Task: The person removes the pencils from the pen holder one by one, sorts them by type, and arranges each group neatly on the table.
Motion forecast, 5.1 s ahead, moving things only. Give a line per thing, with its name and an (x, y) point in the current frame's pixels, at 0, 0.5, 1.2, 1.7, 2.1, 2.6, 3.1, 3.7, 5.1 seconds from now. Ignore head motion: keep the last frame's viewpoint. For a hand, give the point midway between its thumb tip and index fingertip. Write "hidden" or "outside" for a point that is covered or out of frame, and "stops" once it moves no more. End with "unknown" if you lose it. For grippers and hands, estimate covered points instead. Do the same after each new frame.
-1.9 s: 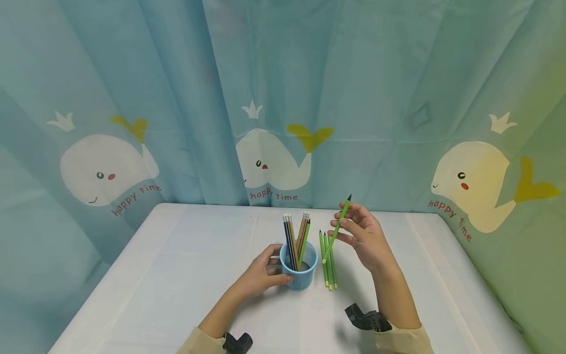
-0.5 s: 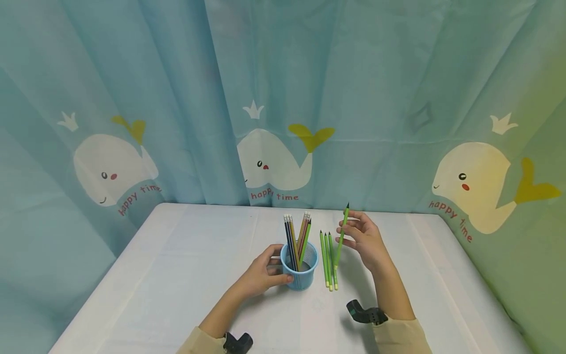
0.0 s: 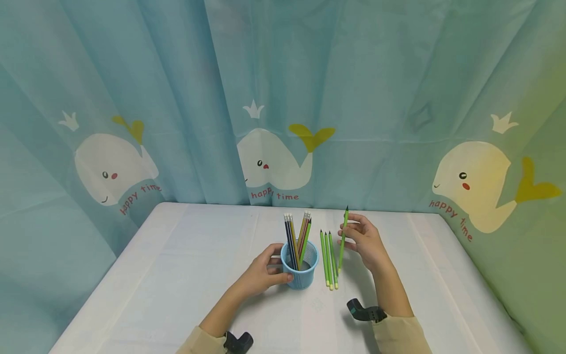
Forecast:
green pencil: (343, 240) (343, 246) (343, 253) (343, 256) (337, 262) stops
right hand: (344, 223) (344, 226) (342, 234) (342, 237) (341, 237) (338, 233) (324, 231) (314, 232) (311, 241)

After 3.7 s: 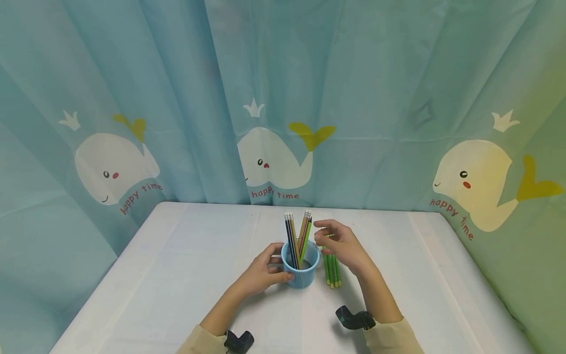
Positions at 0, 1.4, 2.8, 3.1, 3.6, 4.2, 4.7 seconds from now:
green pencil: (306, 242) (309, 245) (326, 231) (332, 226) (334, 226) (339, 225) (345, 230)
right hand: (314, 231) (311, 240) (333, 225) (339, 219) (341, 218) (348, 213) (350, 213)

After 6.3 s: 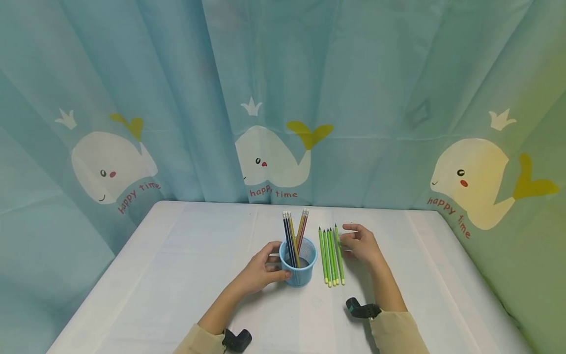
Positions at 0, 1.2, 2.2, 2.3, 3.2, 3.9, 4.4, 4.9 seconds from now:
light blue pen holder: (298, 263) (296, 251) stops
green pencil: (340, 255) (335, 242) stops
dark blue striped pencil: (287, 239) hidden (285, 227) (285, 226) (272, 216) (258, 211) (253, 220) (252, 230)
left hand: (289, 261) (282, 241) (285, 226) (284, 226) (270, 211) (256, 207) (252, 211) (254, 219)
right hand: (343, 232) (298, 245) stops

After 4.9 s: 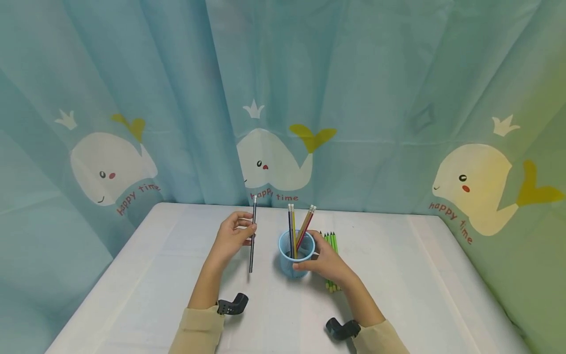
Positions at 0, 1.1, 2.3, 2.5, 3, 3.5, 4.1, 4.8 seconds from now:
dark blue striped pencil: (253, 234) (258, 254) (272, 261) stops
dark blue striped pencil: (291, 231) (291, 231) (291, 231) (291, 231) (290, 233) (287, 232) (278, 226) (274, 223)
left hand: (255, 222) (261, 242) (267, 236) (273, 230) (289, 232) (286, 229) (278, 223) (273, 219)

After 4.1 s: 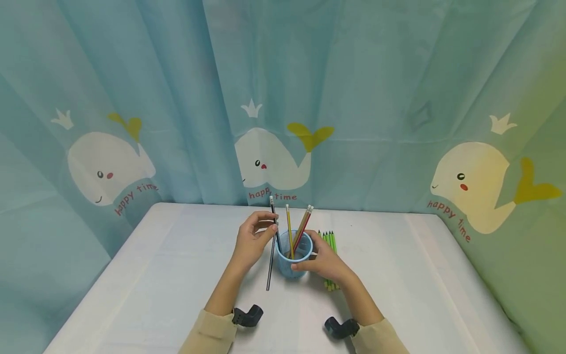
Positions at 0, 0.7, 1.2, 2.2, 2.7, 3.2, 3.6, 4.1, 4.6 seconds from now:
dark blue striped pencil: (276, 225) (273, 223) (269, 220) (254, 221) (252, 227) (252, 232) (253, 238) (254, 250) (255, 257)
left hand: (276, 222) (271, 218) (265, 214) (253, 208) (251, 211) (251, 216) (253, 221) (257, 230) (259, 238)

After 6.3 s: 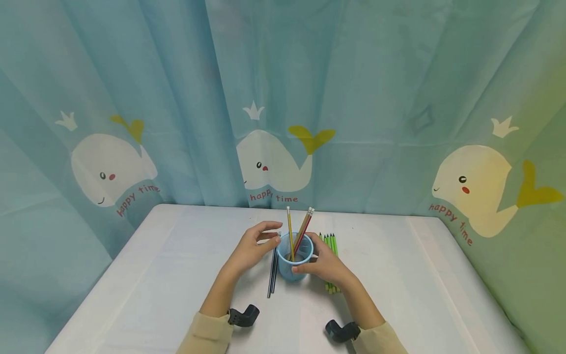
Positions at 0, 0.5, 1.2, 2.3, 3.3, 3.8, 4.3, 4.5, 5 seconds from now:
yellow striped pencil: (291, 234) (291, 234) (287, 232) (283, 226) (273, 224) (266, 232) (263, 238) (262, 240) (259, 249)
left hand: (281, 233) (292, 239) (290, 235) (284, 226) (274, 219) (270, 220) (265, 223) (264, 225) (263, 232)

